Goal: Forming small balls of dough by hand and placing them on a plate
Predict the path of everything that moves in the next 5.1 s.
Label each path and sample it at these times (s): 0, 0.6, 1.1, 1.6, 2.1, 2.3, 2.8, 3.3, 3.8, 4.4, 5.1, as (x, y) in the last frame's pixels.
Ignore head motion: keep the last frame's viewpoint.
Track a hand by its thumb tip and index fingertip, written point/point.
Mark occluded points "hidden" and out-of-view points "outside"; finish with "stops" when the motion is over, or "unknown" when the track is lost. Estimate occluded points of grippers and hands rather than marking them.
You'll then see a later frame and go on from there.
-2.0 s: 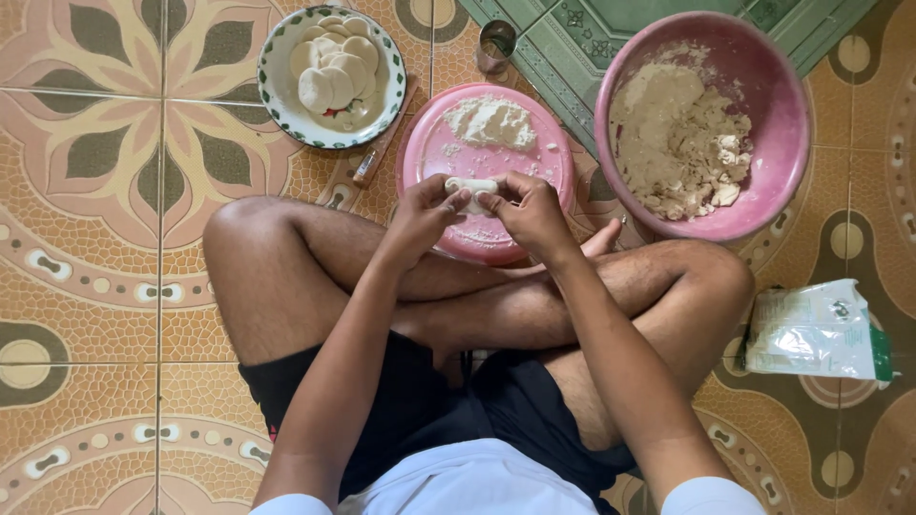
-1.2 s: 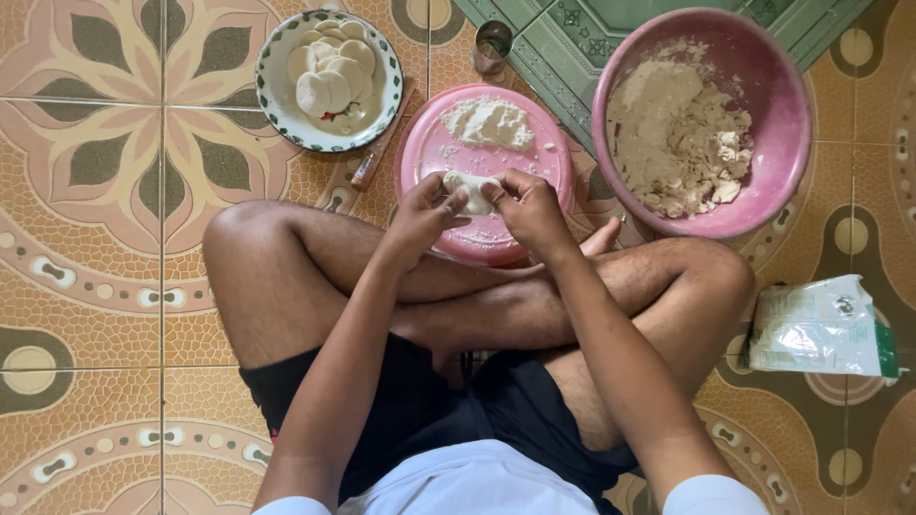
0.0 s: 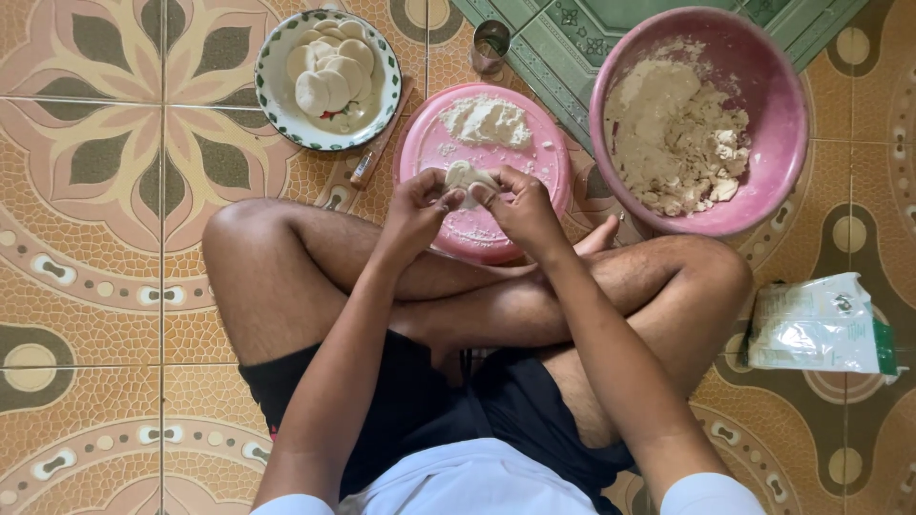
left hand: (465, 193)/(457, 189) (465, 196)/(462, 191) (470, 203)/(469, 189) (473, 193)/(470, 181) (467, 198)/(468, 187) (454, 190)/(456, 187) (459, 190)/(462, 182) (468, 197)/(468, 188) (465, 200)/(461, 171) (473, 208)/(454, 161) (461, 210)/(459, 197)
right hand: (469, 189)/(473, 185) (468, 189)/(479, 170) (470, 190)/(481, 187) (481, 183)/(481, 183) (476, 185)/(477, 186) (483, 181)/(479, 189) (470, 196)/(476, 192) (475, 192)/(475, 186) (484, 184)/(483, 177) (483, 194)/(487, 183) (471, 209)/(474, 193)

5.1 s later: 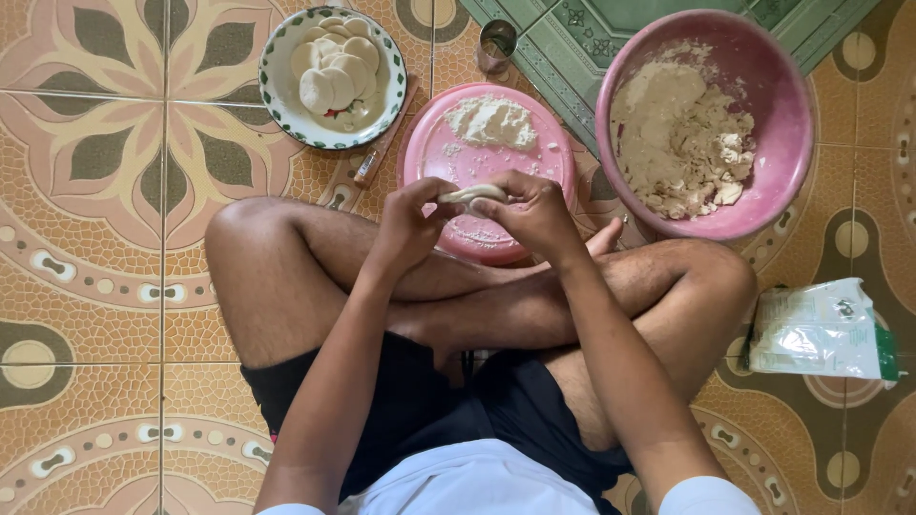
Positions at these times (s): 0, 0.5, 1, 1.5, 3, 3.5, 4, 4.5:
left hand: (464, 209)/(462, 196) (465, 200)/(465, 177) (471, 211)/(467, 179) (465, 208)/(460, 183) (467, 208)/(460, 173) (462, 202)/(461, 183) (473, 207)/(473, 179) (464, 196)/(459, 161)
right hand: (473, 209)/(477, 192) (478, 197)/(480, 189) (470, 200)/(476, 195) (480, 193)/(486, 182) (478, 198)/(484, 180) (480, 199)/(483, 187) (484, 196)/(487, 194) (491, 206)/(486, 176)

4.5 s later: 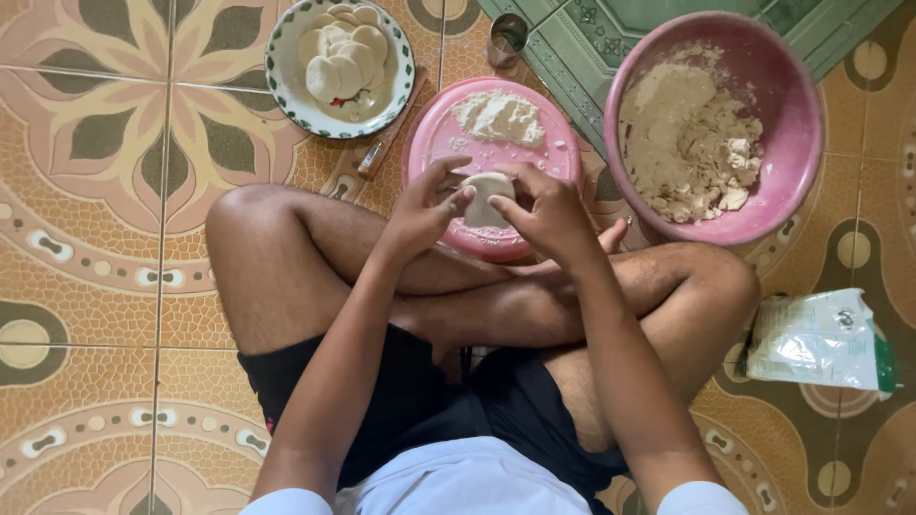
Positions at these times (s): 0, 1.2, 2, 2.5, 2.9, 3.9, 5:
piece of white dough: (487, 197) (468, 187) (469, 180) (486, 188) (473, 181) (470, 173) (474, 170)
left hand: (471, 193)/(467, 158) (433, 148)/(462, 142) (401, 139)/(467, 129) (415, 144)/(485, 134) (400, 140)/(472, 129) (388, 140)/(465, 121) (386, 138)/(467, 116)
right hand: (498, 204)/(495, 173) (525, 130)/(538, 105) (516, 132)/(528, 148) (506, 154)/(517, 168) (552, 145)/(563, 129) (502, 195)/(504, 193) (467, 240)/(491, 171)

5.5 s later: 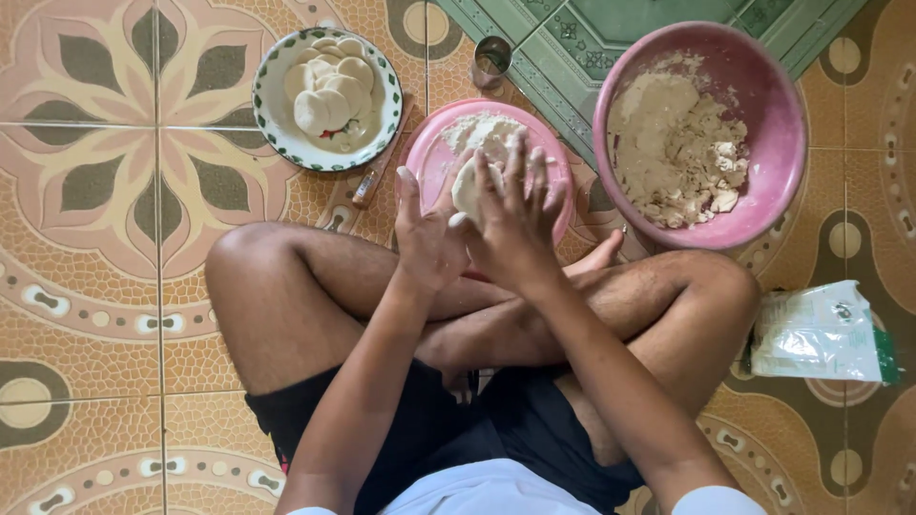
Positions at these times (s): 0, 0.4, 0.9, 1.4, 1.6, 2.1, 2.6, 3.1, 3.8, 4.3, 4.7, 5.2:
piece of white dough: (469, 189) (462, 180) (453, 182) (459, 206) (462, 206) (471, 215) (462, 193) (462, 188) (471, 180) (465, 181) (488, 219) (486, 219)
left hand: (396, 173)/(470, 148) (387, 175)/(464, 141) (382, 170)/(449, 147) (364, 177)/(450, 151) (364, 174)/(456, 146) (376, 176)/(465, 148) (363, 176)/(450, 138) (366, 178)/(446, 141) (390, 176)/(466, 141) (378, 176)/(462, 140) (398, 179)/(483, 157) (406, 181)/(478, 156)
right hand: (453, 213)/(474, 148) (434, 230)/(456, 178) (418, 232)/(441, 175) (478, 151)/(487, 132) (483, 140)/(491, 135) (469, 184)/(474, 184) (467, 232)/(479, 237) (436, 258)/(459, 184) (443, 233)/(461, 164) (462, 183)/(473, 133) (486, 179)/(487, 181) (485, 190)/(487, 182)

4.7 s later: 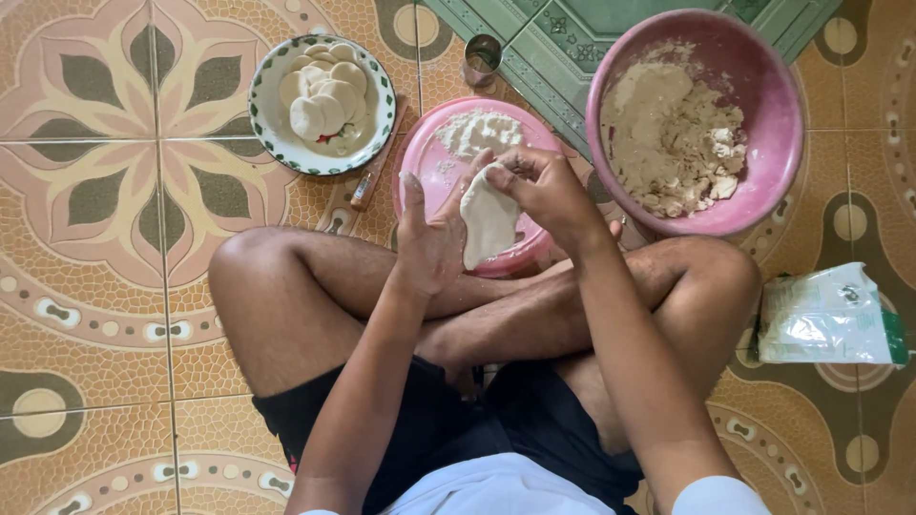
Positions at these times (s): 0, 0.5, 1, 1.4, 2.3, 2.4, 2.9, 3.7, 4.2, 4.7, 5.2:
piece of white dough: (488, 215) (486, 215) (480, 217) (488, 226) (485, 217) (484, 217) (478, 220) (482, 220) (479, 214) (465, 204) (471, 212)
left hand: (396, 178)/(482, 154) (404, 180)/(477, 152) (400, 175)/(470, 151) (418, 183)/(479, 157) (405, 178)/(482, 153) (402, 179)/(483, 153) (397, 177)/(478, 150) (438, 206)/(479, 161) (424, 196)/(471, 155) (391, 185)/(458, 149) (418, 191)/(470, 161)
right hand: (483, 174)/(485, 177) (483, 186)/(485, 177) (485, 199)/(489, 196) (481, 205)/(485, 196) (489, 223)/(495, 167) (492, 223)/(497, 173) (488, 219)/(494, 206) (498, 191)/(500, 206) (498, 194)/(496, 208) (488, 223)/(495, 224) (476, 220)/(486, 233)

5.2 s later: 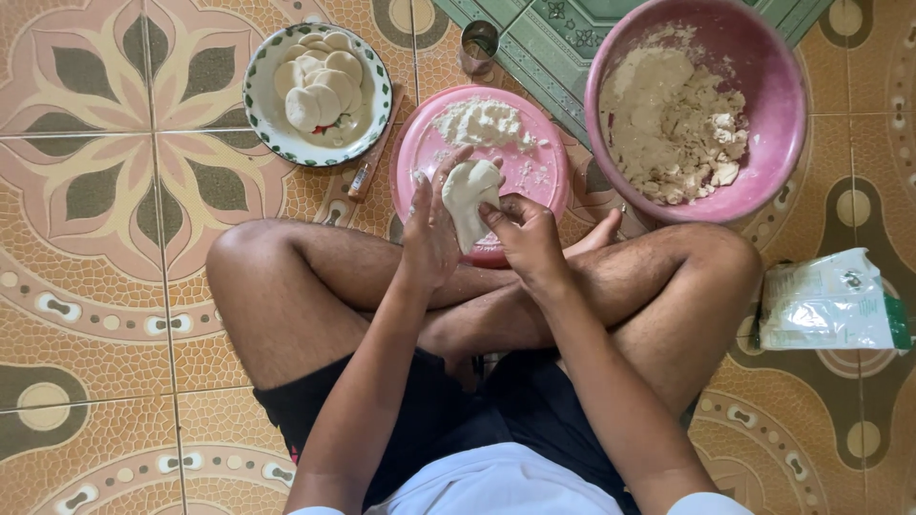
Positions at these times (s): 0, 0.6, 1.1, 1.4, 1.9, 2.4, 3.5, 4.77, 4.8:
piece of white dough: (469, 199) (471, 198) (467, 194) (469, 198) (480, 200) (487, 203) (494, 207) stops
left hand: (414, 178)/(468, 145) (413, 179)/(464, 144) (398, 175)/(454, 139) (404, 179)/(457, 139) (430, 200)/(467, 147) (437, 204)/(467, 150) (479, 205)/(484, 150) (482, 217)/(473, 141) (480, 216)/(472, 141)
right hand: (475, 207)/(485, 220) (481, 202)/(491, 206) (479, 200)/(484, 199) (480, 200)/(488, 202) (492, 192)/(502, 198) (500, 182)/(507, 168) (494, 184)/(508, 176) (495, 190)/(496, 174) (494, 190)/(495, 174)

